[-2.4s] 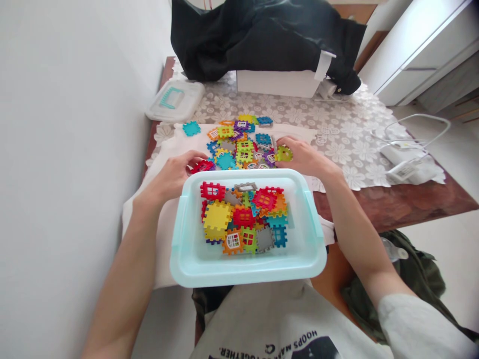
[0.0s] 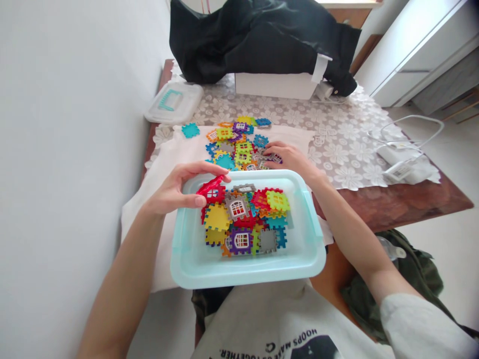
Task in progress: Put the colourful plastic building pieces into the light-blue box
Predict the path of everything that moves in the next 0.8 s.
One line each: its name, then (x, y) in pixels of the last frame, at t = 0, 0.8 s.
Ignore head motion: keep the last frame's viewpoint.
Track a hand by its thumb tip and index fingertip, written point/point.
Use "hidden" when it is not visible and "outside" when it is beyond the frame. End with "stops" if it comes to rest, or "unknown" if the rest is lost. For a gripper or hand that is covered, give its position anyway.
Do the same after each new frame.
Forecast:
left hand: (207, 207)/(224, 176) (218, 174)/(218, 163)
right hand: (264, 164)/(260, 158) (267, 161)/(265, 147)

